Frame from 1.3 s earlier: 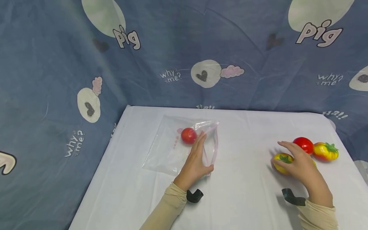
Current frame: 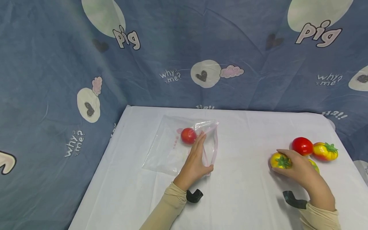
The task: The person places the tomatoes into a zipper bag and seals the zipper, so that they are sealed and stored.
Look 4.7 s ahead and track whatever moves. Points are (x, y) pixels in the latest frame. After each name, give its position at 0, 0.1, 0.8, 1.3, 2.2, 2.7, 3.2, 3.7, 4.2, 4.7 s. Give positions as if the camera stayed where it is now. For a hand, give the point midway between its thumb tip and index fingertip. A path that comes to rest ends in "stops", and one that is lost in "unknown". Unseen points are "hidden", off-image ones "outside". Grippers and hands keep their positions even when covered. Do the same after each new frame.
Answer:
small red and yellow tomato: (281, 162) (279, 160) (266, 156) (258, 155) (248, 149) (234, 146) (224, 143) (216, 143) (207, 143) (205, 141)
right hand: (268, 160) (266, 159) (257, 153) (250, 152) (241, 147) (229, 144) (218, 143) (210, 142) (205, 141) (200, 142)

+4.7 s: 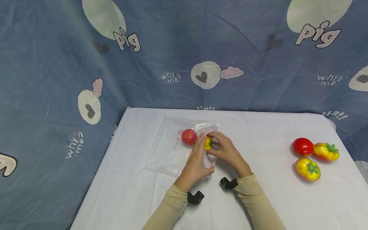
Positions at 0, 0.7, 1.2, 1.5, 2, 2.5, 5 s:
small red and yellow tomato: (206, 142) (202, 141) (202, 140) (199, 139) (198, 139) (197, 138) hidden

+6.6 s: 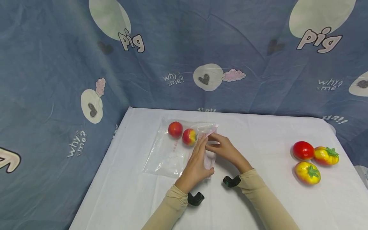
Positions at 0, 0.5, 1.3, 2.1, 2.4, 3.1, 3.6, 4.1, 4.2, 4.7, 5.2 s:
yellow tomato with green stem: (308, 173) (308, 173) (308, 173) (308, 173) (308, 173) (309, 172) (309, 171) (305, 170) (304, 169) (296, 167) (280, 164)
right hand: (199, 142) (215, 143) (249, 147) (285, 154) (302, 156) (302, 165) (301, 166) (297, 165) (296, 165) (287, 164) (273, 160)

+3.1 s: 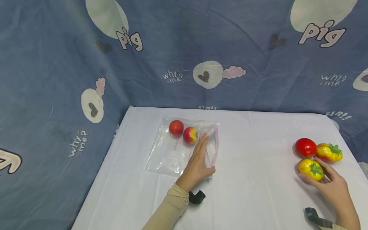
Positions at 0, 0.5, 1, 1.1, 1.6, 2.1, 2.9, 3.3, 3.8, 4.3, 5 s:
yellow tomato with green stem: (311, 170) (311, 169) (306, 168) (305, 167) (297, 165) (281, 162) (255, 158) (243, 156) (230, 151) (220, 146) (213, 145)
right hand: (304, 162) (303, 163) (299, 163) (297, 163) (289, 161) (274, 158) (248, 156) (236, 154) (223, 151) (213, 146) (205, 144)

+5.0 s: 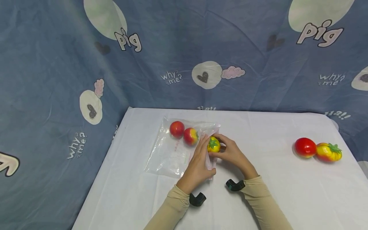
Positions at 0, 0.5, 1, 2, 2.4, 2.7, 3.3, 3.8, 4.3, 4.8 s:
yellow tomato with green stem: (212, 145) (212, 147) (212, 146) (205, 140) (205, 140) (202, 137) (199, 135) stops
right hand: (204, 144) (204, 147) (209, 146) (203, 141) (204, 142) (201, 140) (200, 136) (198, 133) stops

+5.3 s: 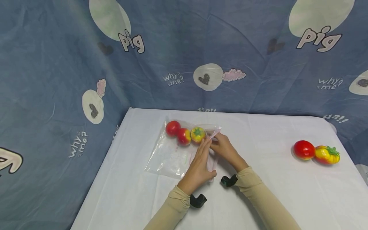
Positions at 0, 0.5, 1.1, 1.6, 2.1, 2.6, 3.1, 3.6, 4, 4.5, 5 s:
glossy red tomato: (304, 150) (304, 150) (304, 150) (304, 150) (304, 150) (303, 150) (296, 150) (296, 151) (295, 150) (289, 148) (285, 147)
right hand: (201, 137) (207, 141) (230, 137) (254, 137) (275, 137) (292, 144) (289, 145) (288, 145) (289, 145) (283, 144) (281, 144)

